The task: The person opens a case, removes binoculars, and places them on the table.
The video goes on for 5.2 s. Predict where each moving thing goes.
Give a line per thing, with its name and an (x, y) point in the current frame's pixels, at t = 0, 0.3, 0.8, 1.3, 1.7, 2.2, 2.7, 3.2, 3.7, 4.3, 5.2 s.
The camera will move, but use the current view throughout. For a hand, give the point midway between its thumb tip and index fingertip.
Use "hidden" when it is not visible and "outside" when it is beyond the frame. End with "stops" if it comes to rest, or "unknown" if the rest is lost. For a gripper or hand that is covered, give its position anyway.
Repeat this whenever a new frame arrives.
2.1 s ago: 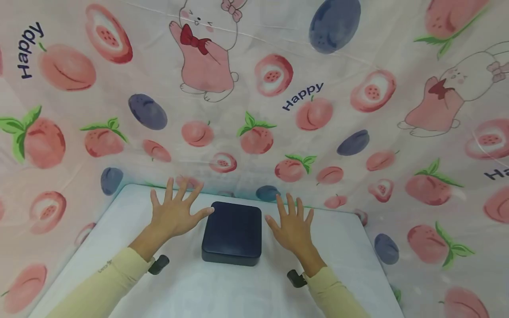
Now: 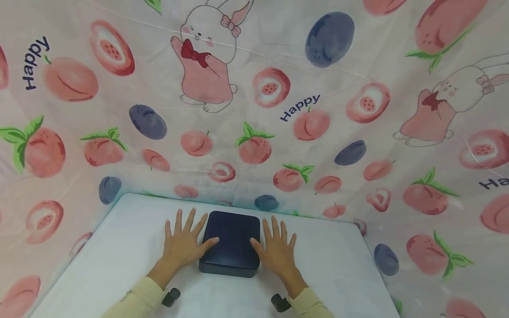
dark blue square case lid: (231, 239) (231, 239) (231, 239) (231, 239) (231, 239) (231, 239) (232, 239) (231, 239) (231, 237) (225, 235) (210, 226)
left hand: (213, 225) (212, 227) (209, 227) (209, 229) (211, 227) (208, 231) (209, 235) (210, 234) (208, 233) (202, 232) (186, 222)
right hand: (259, 228) (260, 229) (260, 230) (261, 230) (262, 231) (258, 239) (258, 244) (259, 243) (258, 239) (255, 237) (239, 229)

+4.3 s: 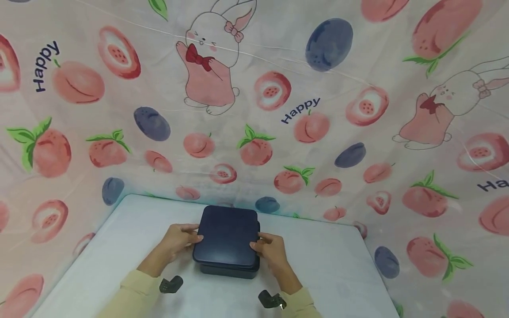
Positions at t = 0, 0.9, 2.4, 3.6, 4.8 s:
dark blue square case lid: (227, 236) (211, 227) (171, 225) (155, 229) (149, 233)
left hand: (203, 232) (188, 222) (148, 223) (132, 228) (128, 231)
right hand: (255, 238) (240, 230) (203, 226) (187, 230) (182, 236)

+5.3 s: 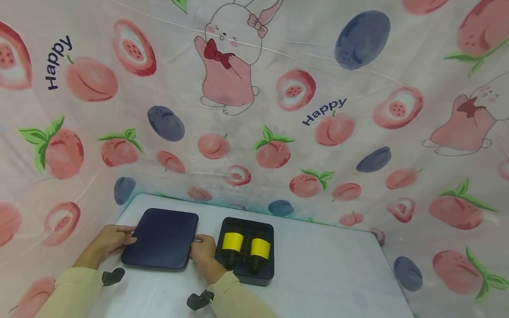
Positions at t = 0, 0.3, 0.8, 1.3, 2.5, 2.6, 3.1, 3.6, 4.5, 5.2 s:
left hand: (139, 234) (139, 234) (138, 236) (142, 229) (214, 221) (218, 222) (223, 232) (223, 240) stops
right hand: (194, 241) (195, 241) (193, 243) (192, 237) (250, 224) (254, 225) (259, 236) (247, 245) (243, 247) (241, 247)

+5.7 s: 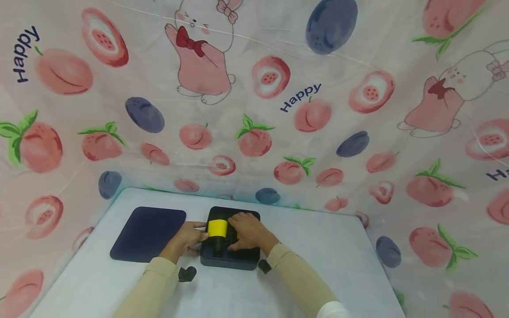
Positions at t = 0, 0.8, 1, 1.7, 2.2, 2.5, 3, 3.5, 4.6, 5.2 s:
yellow and black binoculars: (231, 232) (234, 227) (234, 227) (239, 223) (241, 217) (245, 216) (248, 211) (261, 208) (286, 213) (295, 213)
right hand: (230, 233) (233, 228) (233, 227) (238, 223) (241, 218) (243, 216) (247, 211) (260, 207) (284, 212) (294, 212)

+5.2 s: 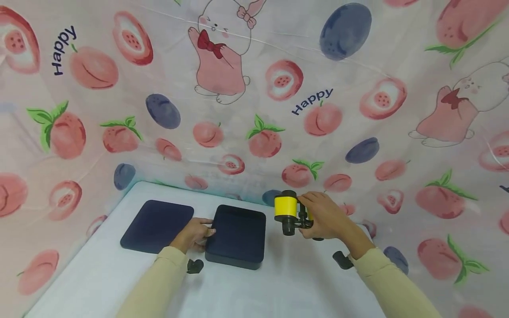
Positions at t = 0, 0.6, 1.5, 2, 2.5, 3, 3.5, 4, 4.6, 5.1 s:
yellow and black binoculars: (302, 214) (307, 217) (313, 220) (312, 222) (311, 224) (310, 226) (307, 230) (304, 233) (301, 236) (301, 238)
right hand: (301, 213) (305, 216) (310, 219) (309, 220) (308, 222) (307, 225) (305, 229) (302, 233) (299, 235) (299, 237)

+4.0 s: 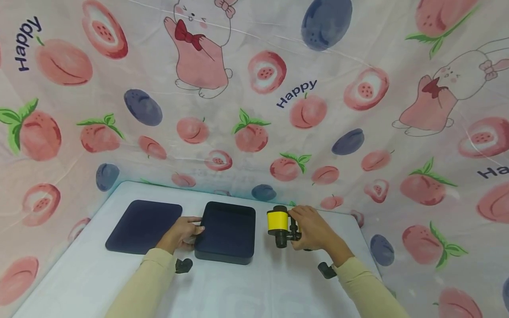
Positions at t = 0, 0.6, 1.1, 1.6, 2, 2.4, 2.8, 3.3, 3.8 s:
yellow and black binoculars: (293, 227) (290, 230) (290, 231) (290, 233) (290, 234) (289, 235) stops
right hand: (291, 227) (288, 229) (288, 231) (288, 233) (288, 234) stops

